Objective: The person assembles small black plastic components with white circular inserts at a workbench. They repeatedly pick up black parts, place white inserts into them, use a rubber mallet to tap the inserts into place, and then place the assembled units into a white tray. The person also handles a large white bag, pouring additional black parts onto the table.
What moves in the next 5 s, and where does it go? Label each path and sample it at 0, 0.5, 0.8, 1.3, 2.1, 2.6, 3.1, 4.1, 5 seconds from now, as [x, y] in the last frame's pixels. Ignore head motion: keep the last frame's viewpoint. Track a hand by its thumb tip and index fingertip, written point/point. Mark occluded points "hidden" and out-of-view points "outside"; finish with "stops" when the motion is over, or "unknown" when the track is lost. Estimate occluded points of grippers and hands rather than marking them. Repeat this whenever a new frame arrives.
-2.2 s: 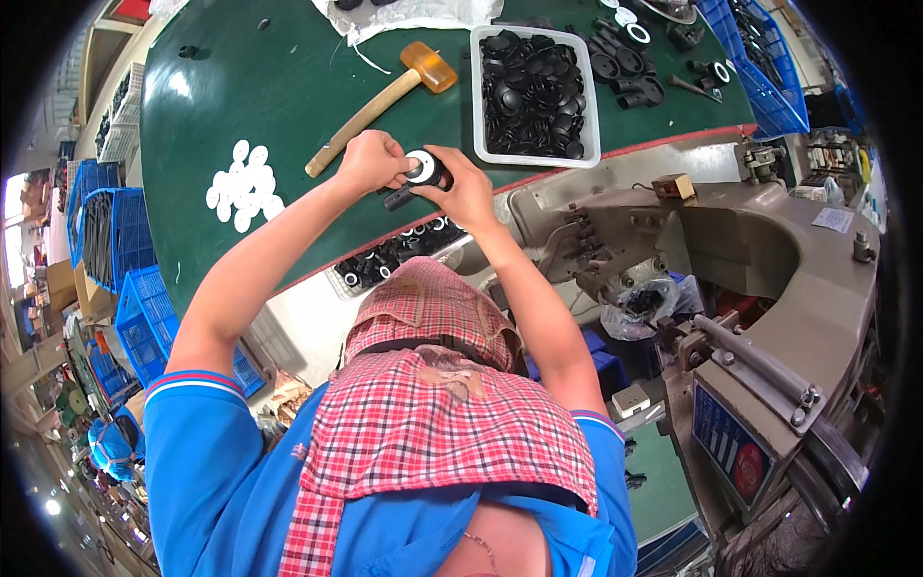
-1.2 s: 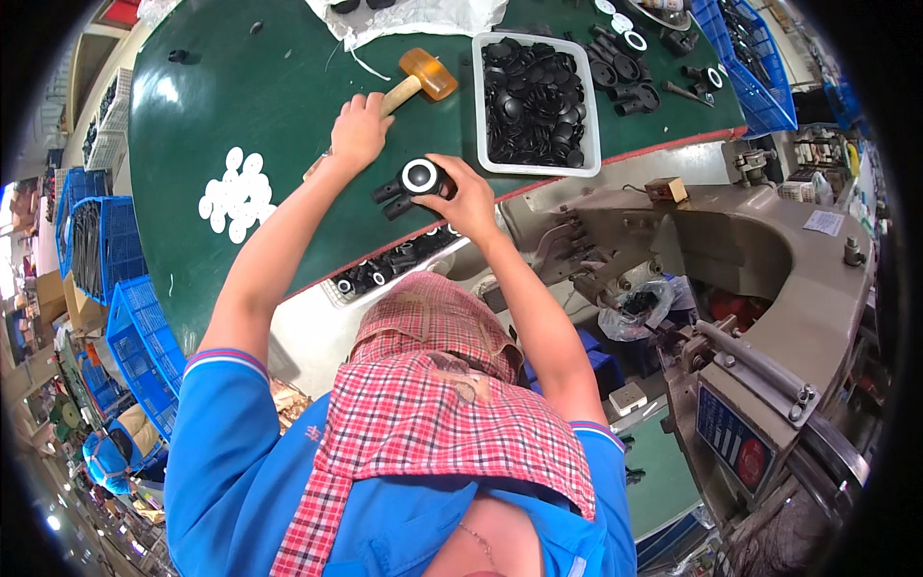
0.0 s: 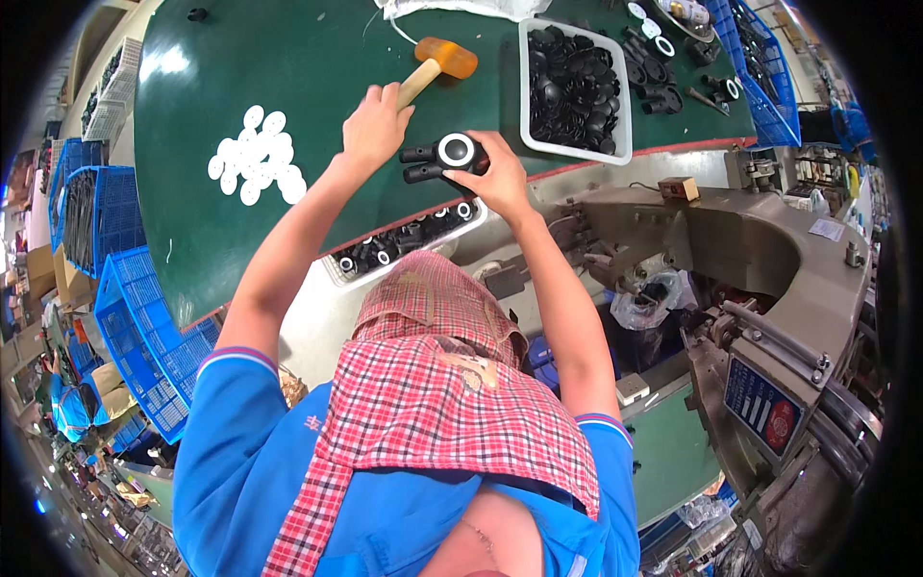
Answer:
rubber mallet with orange head and wooden handle: [412, 85] [409, 101] [432, 180] stops
black plastic joint with white ring: [451, 154] [424, 249] hidden hidden hidden hidden hidden hidden hidden
black forked plastic housing: hidden hidden hidden hidden hidden [611, 425] [616, 411] [493, 232] [466, 274]
pile of white plastic discs: [257, 156] [257, 156] [257, 156] [276, 157] [300, 143] [279, 249] stops
left hand: [410, 109]/[397, 92] [377, 163]/[374, 143] [326, 187]/[315, 167] [309, 135]/[289, 115] [324, 172]/[313, 139] [491, 249]/[508, 231] [499, 353]/[519, 340] [455, 214]/[455, 194] unknown
right hand: [452, 176]/[469, 139] [433, 262]/[449, 246] [438, 266]/[447, 256] [461, 274]/[466, 264] [453, 262]/[459, 253] [572, 401]/[579, 402] [606, 407]/[614, 412] [534, 182]/[490, 193] [488, 249]/[460, 244]

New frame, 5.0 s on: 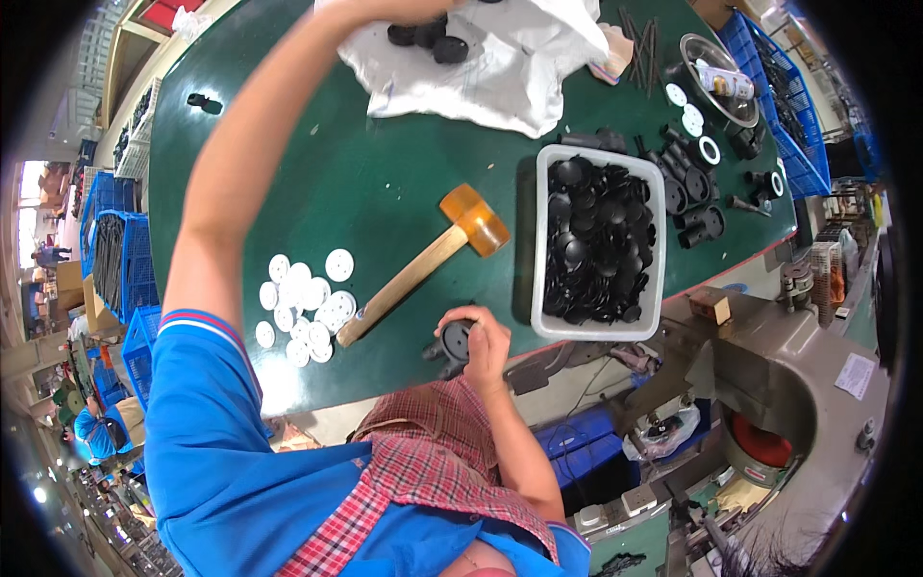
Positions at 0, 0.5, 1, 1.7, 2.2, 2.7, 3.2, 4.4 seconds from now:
black forked plastic housing: [454, 343] [454, 354] [457, 354] [468, 200] [386, 229] stops
large white woven bag: [483, 61] [483, 61] [483, 61] [483, 61] [483, 61] [508, 14] outside outside
left hand: outside [512, 18]/outside [526, 34]/[525, 10] [235, 327]/[229, 313] [276, 131]/[278, 126] outside outside [314, 102]/[308, 74]
right hand: [472, 322]/[452, 319] [457, 355]/[448, 335] [463, 341]/[455, 330] [412, 230]/[417, 192] outside outside outside outside

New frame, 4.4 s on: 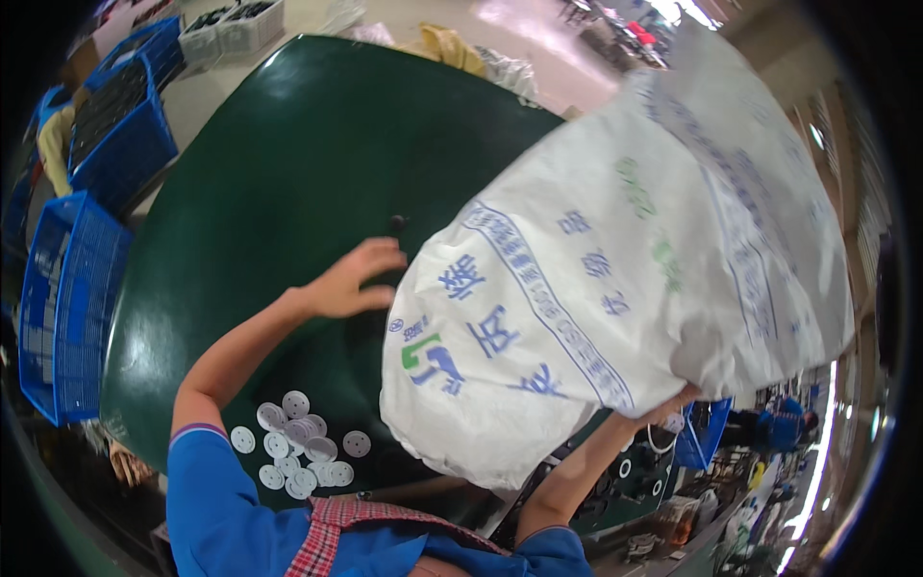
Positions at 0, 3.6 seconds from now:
large white woven bag: [613, 281] [130, 222]
right hand: [700, 385]/[702, 355] [489, 428]/[493, 394]

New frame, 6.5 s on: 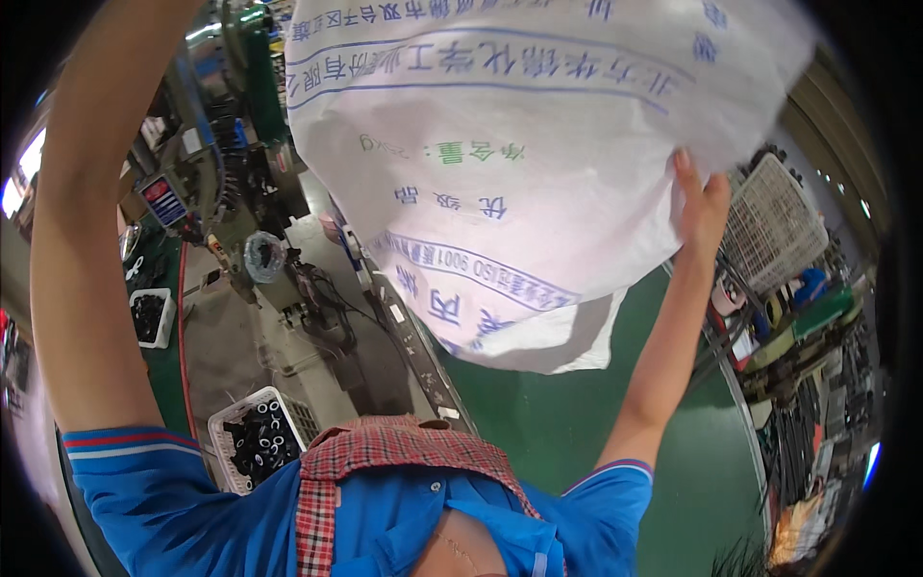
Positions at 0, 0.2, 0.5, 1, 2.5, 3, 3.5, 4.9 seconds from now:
large white woven bag: [512, 166] [495, 202] [518, 260] [484, 311] [371, 95] [344, 105] [344, 105] hidden
round black plastic part: hidden hidden hidden hidden hidden hidden [108, 495] [164, 367]
right hand: [679, 152]/[684, 134] [753, 227]/[773, 217] [656, 377]/[654, 364] [644, 412]/[634, 414] [555, 310]/[560, 302] [462, 273]/[459, 267] [280, 366]/[272, 366] [177, 367]/[175, 366]

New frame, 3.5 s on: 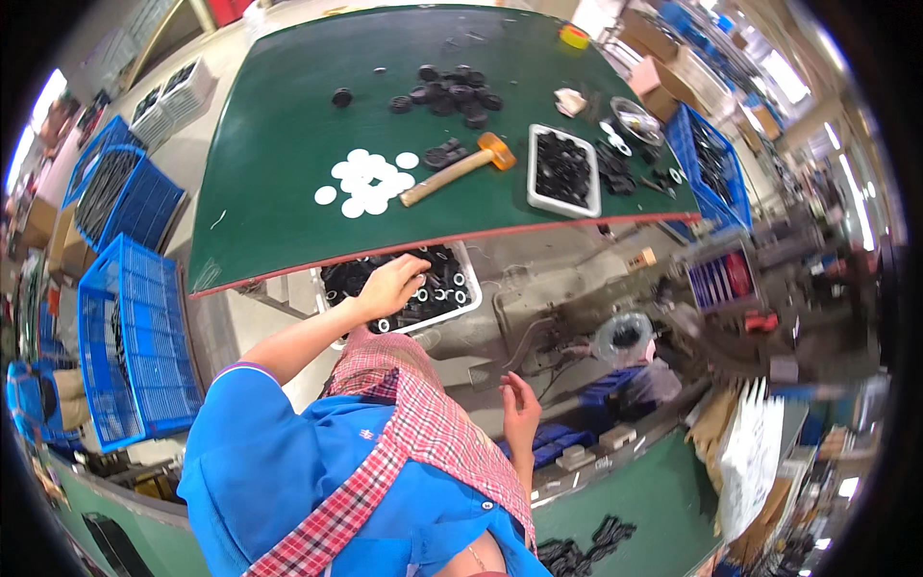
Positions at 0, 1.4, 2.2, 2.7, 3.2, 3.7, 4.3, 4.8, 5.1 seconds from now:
round black plastic part: [342, 98] [523, 236] [558, 295] [559, 309] [543, 294] [542, 290] [548, 284] [553, 276] [546, 265]
white plastic disc with holes: hidden hidden [552, 274] [563, 291] [559, 276] [555, 274] [552, 276] [554, 271] [549, 261]
left hand: [421, 278]/[426, 264] [399, 167]/[401, 161] [554, 266]/[562, 266] [573, 285]/[573, 284] [567, 266]/[562, 267] [555, 265]/[554, 260] [553, 265]/[558, 264] [551, 261]/[556, 258] [543, 247]/[550, 250]
right hand: [508, 389]/[510, 376] [522, 249]/[521, 235] [563, 292]/[564, 274] [592, 300]/[570, 285] [583, 276]/[560, 265] [577, 269]/[554, 260] [563, 274]/[564, 252] [565, 268]/[564, 249] [543, 261]/[557, 238]

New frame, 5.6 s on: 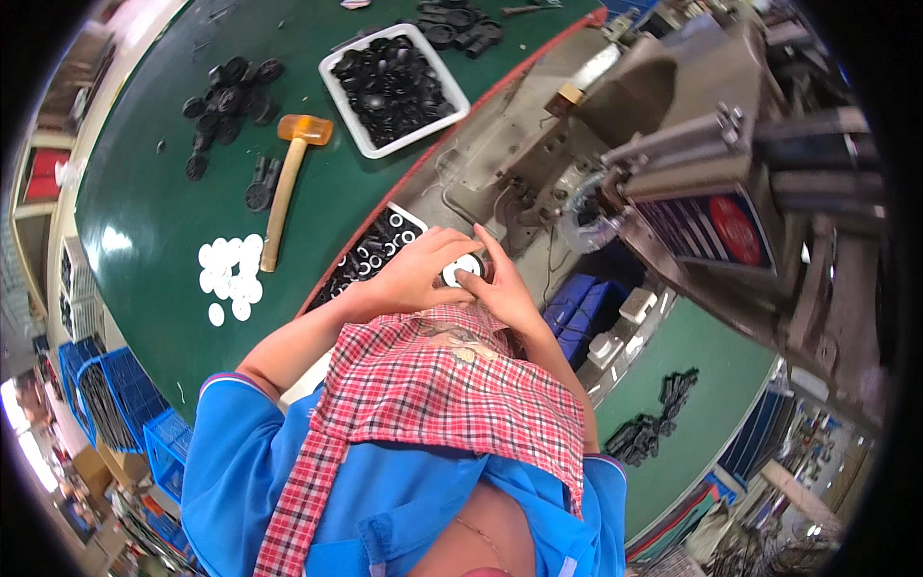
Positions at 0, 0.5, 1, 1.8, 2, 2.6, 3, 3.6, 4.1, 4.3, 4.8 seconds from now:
black forked plastic housing: [263, 186] [263, 186] [247, 188] [496, 252] [515, 253] [521, 262] [520, 264] [555, 225] [550, 223] [549, 222] [559, 228]
round black plastic part: [464, 271] [321, 275] [249, 310] [485, 235] [509, 238] [506, 252] [508, 254] hidden hidden hidden hidden
white plastic disc with holes: [461, 270] hidden hidden [479, 231] [500, 232] [495, 252] [500, 254] [571, 208] [566, 209] [565, 208] [575, 220]
left hand: [467, 296]/[479, 247] [304, 274]/[315, 248] [240, 325]/[237, 294] [474, 257]/[503, 224] [493, 256]/[526, 231] [495, 275]/[514, 228] [495, 275]/[514, 226] [561, 197]/[561, 187] [535, 215]/[529, 219] [534, 217]/[524, 224] [541, 219]/[529, 225]
right hand: [461, 276]/[479, 228] [363, 241]/[357, 209] [241, 188]/[228, 172] [517, 223]/[488, 200] [497, 245]/[507, 212] [491, 261]/[513, 221] [504, 257]/[512, 224] [580, 218]/[578, 207] [585, 221]/[578, 210] [586, 224]/[577, 221] [570, 208]/[587, 201]

